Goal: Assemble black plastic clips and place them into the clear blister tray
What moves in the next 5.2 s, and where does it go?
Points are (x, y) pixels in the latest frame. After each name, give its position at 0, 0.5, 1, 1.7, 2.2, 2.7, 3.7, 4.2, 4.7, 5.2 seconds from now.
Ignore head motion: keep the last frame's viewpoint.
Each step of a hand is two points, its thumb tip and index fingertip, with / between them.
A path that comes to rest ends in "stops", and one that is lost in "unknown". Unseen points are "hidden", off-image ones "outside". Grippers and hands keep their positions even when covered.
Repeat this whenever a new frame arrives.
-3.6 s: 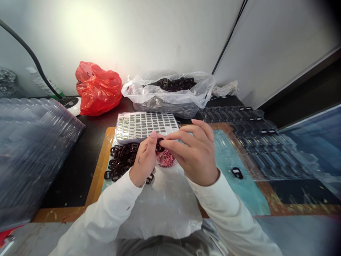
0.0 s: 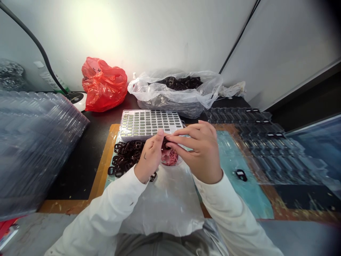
black plastic clip: (165, 143) (166, 142) (167, 144) (169, 145) (165, 145) (165, 143) (154, 135) (160, 139) (167, 146) (168, 147)
left hand: (163, 128)/(174, 141) (162, 128)/(174, 142) (163, 129)/(173, 144) (164, 132)/(177, 145) (156, 137)/(172, 148) (158, 136)/(171, 146) (143, 121)/(163, 136) (151, 125)/(169, 141) (163, 129)/(170, 139) (160, 133)/(166, 141)
right hand: (168, 139)/(168, 139) (169, 139)/(169, 142) (175, 137)/(168, 139) (190, 132)/(179, 133) (178, 143)/(171, 141) (173, 144)/(168, 145) (187, 140)/(183, 136) (174, 139)/(176, 138) (172, 142)/(167, 142) (172, 142)/(170, 143)

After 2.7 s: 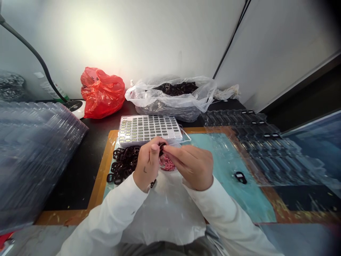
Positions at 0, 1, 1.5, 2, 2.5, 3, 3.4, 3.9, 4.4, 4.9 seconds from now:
black plastic clip: (162, 149) (152, 141) (158, 145) (164, 151) (165, 152) (165, 151) (165, 151) (163, 151) (161, 150) (164, 149)
left hand: (155, 143)/(168, 151) (141, 127)/(160, 141) (148, 131)/(166, 146) (160, 135)/(168, 144) (157, 139)/(164, 146) (157, 140)/(163, 147) (157, 140)/(164, 148) (153, 136)/(164, 145) (157, 134)/(164, 145) (161, 137)/(167, 140)
right hand: (170, 149)/(165, 151) (185, 144)/(180, 141) (171, 145)/(173, 143) (169, 147)/(164, 148) (170, 147)/(167, 148) (170, 145)/(166, 148) (167, 147)/(165, 149) (170, 144)/(170, 144) (169, 149)/(164, 150) (168, 148)/(165, 149)

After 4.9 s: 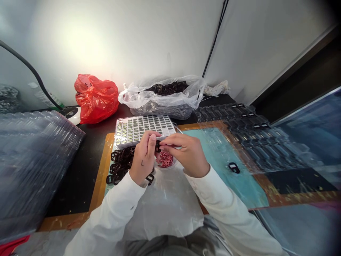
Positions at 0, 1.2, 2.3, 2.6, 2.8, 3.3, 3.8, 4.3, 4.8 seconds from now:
black plastic clip: (158, 146) (156, 149) (151, 141) (157, 144) (157, 145) (156, 142) (157, 139) (162, 141) (164, 141)
left hand: (154, 135)/(160, 138) (155, 131)/(156, 141) (160, 140)/(160, 132) (164, 145)/(159, 139) (168, 148)/(162, 143) (167, 146)/(157, 137) (161, 144)/(157, 121) (165, 146)/(163, 134) (167, 144)/(165, 133)
right hand: (161, 146)/(159, 146) (164, 141)/(161, 141) (167, 134)/(169, 140) (163, 139)/(166, 144) (163, 139)/(166, 144) (163, 138)/(162, 140) (164, 137)/(161, 139) (166, 138)/(167, 142) (169, 137)/(169, 140)

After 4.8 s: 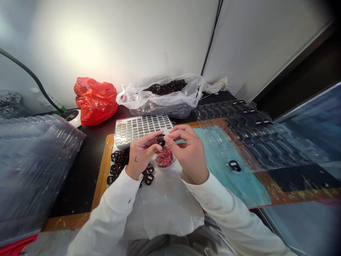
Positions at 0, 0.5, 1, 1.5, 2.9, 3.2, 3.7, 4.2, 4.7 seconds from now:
left hand: (164, 144)/(162, 132) (164, 142)/(162, 131) (164, 140)/(162, 132) (159, 136)/(161, 132) (160, 138)/(161, 133) (160, 137)/(161, 133) (162, 138)/(163, 134) (161, 138)/(161, 135) (156, 134)/(153, 134)
right hand: (166, 137)/(166, 140) (166, 137)/(166, 140) (169, 135)/(169, 140) (170, 134)/(165, 131) (166, 135)/(164, 136) (167, 134)/(164, 135) (169, 134)/(167, 137) (170, 135)/(164, 137) (167, 137)/(160, 131)

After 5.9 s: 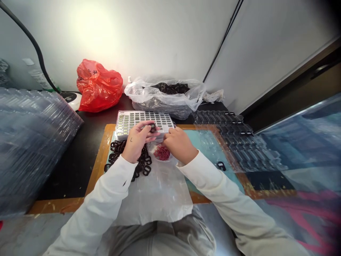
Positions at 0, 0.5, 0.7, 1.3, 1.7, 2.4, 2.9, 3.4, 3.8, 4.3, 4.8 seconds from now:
black plastic clip: (153, 128) (153, 128) (154, 129) (162, 129) (163, 129) (164, 129) (162, 127) (162, 129) (164, 130) stops
left hand: (152, 126)/(155, 122) (152, 126)/(156, 123) (156, 126)/(158, 123) (160, 126)/(164, 122) (161, 126)/(164, 123) (162, 126)/(166, 122) (159, 124)/(163, 121) (158, 124)/(163, 123) (161, 125)/(165, 122) stops
right hand: (163, 143)/(166, 145) (164, 140)/(165, 142) (163, 128)/(162, 129) (171, 126)/(166, 128) (173, 126)/(166, 129) (172, 125)/(166, 128) (177, 125)/(168, 126) (174, 127)/(163, 126) (171, 127)/(164, 126) (168, 128)/(164, 128) (169, 128)/(165, 130)

